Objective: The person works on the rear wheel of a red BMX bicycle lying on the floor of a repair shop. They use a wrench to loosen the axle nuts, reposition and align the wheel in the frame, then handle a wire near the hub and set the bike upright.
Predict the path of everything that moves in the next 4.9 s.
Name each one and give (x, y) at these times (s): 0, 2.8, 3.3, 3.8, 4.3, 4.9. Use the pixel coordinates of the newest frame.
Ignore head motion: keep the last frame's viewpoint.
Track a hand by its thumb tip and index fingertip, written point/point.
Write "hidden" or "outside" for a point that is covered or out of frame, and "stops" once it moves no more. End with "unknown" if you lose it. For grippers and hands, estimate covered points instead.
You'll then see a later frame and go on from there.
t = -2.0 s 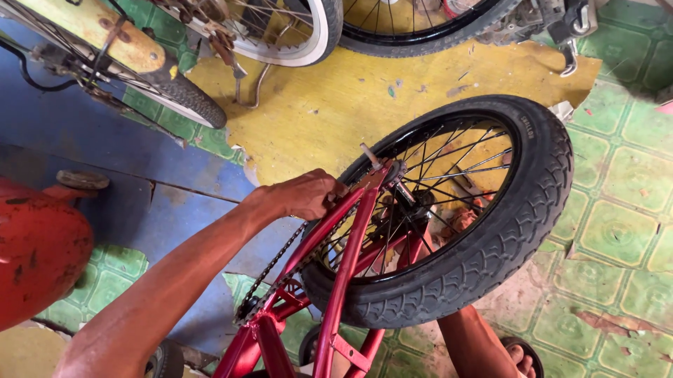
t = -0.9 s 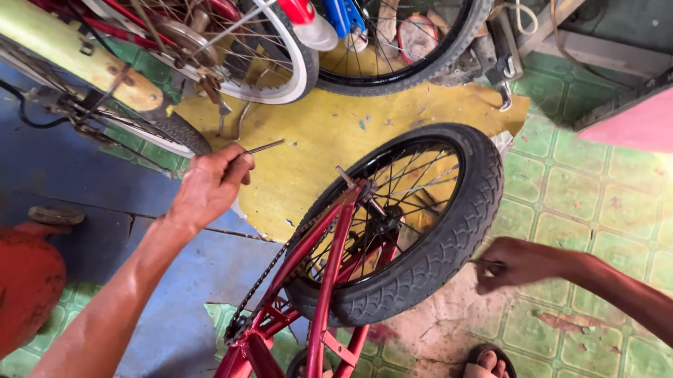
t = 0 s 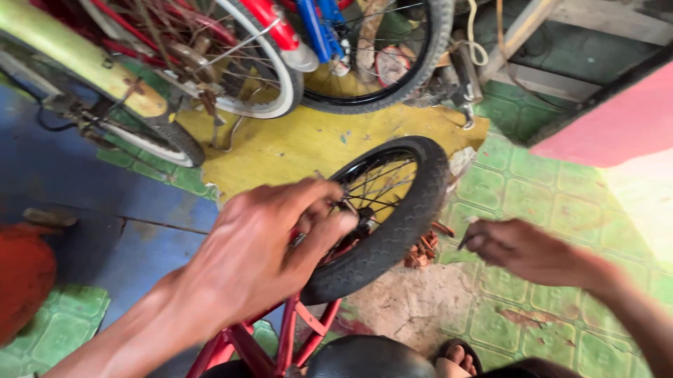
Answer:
red BMX bicycle: (279, 320) (138, 243) (95, 250) (94, 244) (95, 269) (103, 259)
right hand: (476, 246)/(468, 247) (180, 243)/(42, 82) (97, 247)/outside (97, 233)/outside (122, 250)/(20, 122) (146, 179)/(68, 53)

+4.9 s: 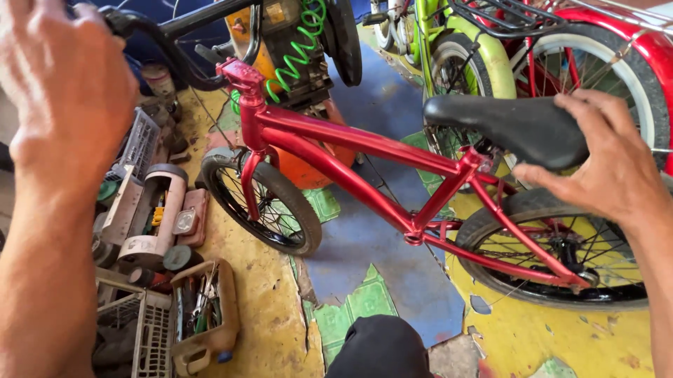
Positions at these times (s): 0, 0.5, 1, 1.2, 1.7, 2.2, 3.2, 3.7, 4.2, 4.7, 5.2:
red BMX bicycle: (410, 194) (441, 190) (441, 195) (449, 190) stops
thin metal wire: hidden hidden hidden hidden (519, 307) (519, 307) (554, 340) (593, 331) (567, 337) (531, 310) (530, 308)
right hand: (520, 178)/(564, 99) (554, 144)/(595, 82) (581, 131)/(605, 83) (642, 159)/(669, 107) outside (513, 325)/(516, 305) (628, 354)/(649, 319) (609, 364)/(615, 359) (641, 348)/(642, 354) (552, 319)/(544, 320) (534, 312)/(527, 304)

